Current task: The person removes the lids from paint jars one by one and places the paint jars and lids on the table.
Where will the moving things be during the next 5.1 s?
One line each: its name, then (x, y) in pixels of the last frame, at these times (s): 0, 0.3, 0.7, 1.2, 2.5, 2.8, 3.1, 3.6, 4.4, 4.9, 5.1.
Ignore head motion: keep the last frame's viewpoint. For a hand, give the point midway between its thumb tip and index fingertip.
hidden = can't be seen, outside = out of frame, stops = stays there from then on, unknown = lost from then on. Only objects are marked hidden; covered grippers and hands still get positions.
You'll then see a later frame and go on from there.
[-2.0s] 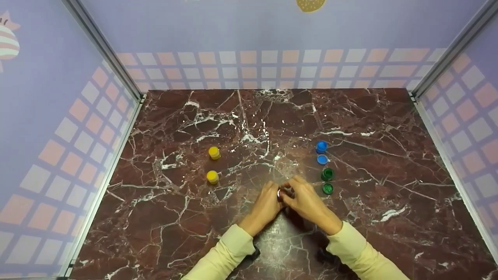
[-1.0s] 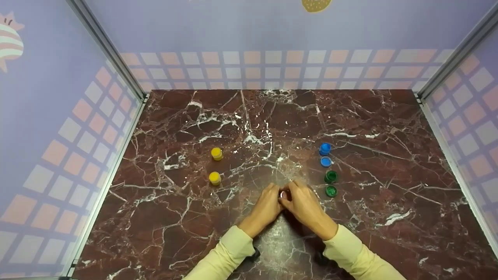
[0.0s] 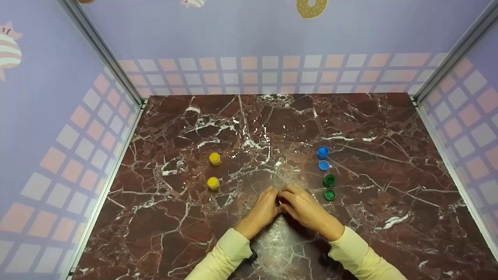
right hand: (276, 197) (276, 200) (277, 203) (281, 196) (276, 199) (276, 203) (278, 204) (283, 189) (278, 195) (277, 198) (276, 200)

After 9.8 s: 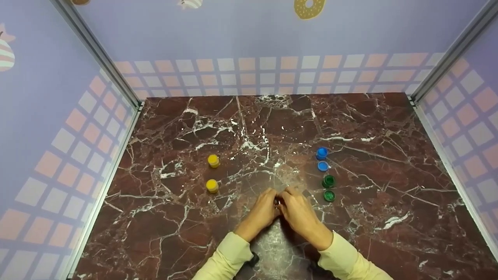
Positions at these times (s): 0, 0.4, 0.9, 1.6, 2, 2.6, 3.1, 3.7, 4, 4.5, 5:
right hand: (277, 198) (277, 201) (276, 202) (285, 190) (281, 192) (278, 197) (278, 198) (276, 200) (276, 203) (276, 204) (282, 199)

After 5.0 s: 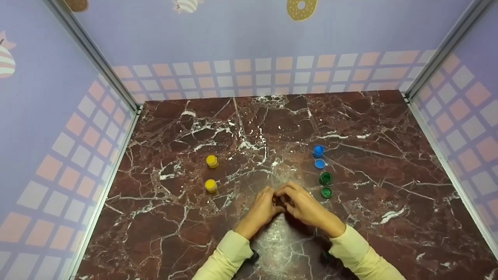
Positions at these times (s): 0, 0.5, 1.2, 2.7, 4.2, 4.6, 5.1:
red paint jar: (278, 202) (281, 201) (284, 198) (290, 182) (288, 154) stops
red jar lid: (282, 199) (295, 197) (302, 199) (304, 203) (300, 188) (298, 184) (294, 173)
left hand: (279, 200) (280, 200) (282, 196) (288, 181) (288, 152) (287, 149) (287, 149)
right hand: (280, 197) (287, 193) (295, 194) (297, 200) (293, 185) (291, 180) (289, 170)

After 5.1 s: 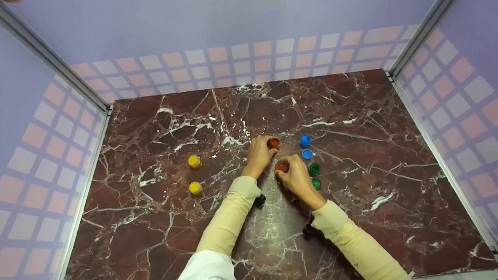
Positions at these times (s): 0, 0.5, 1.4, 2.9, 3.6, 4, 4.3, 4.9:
yellow paint jar: (195, 187) (195, 187) (195, 187) (195, 188) (196, 187) (200, 189) (210, 193) (234, 199)
left hand: (272, 141) (265, 142) (254, 162) (197, 179) (198, 182) (200, 183) (210, 187) (235, 194)
right hand: (276, 164) (276, 159) (270, 157) (275, 158) (272, 171) (268, 180) (263, 189) (258, 199)

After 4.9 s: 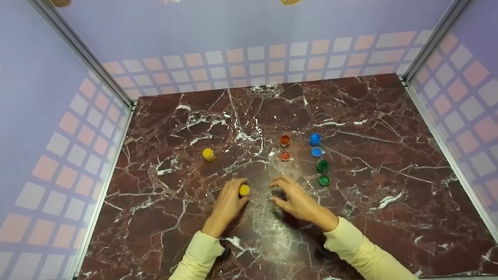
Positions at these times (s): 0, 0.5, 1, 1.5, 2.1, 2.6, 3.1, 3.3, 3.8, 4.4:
yellow paint jar: (244, 191) (263, 192) (276, 194) stops
left hand: (245, 185) (263, 186) (273, 188) (273, 193) stops
right hand: (267, 190) (267, 190) (269, 190) (272, 190) (270, 194) (271, 198) (279, 181) (276, 184) (272, 190) (271, 192)

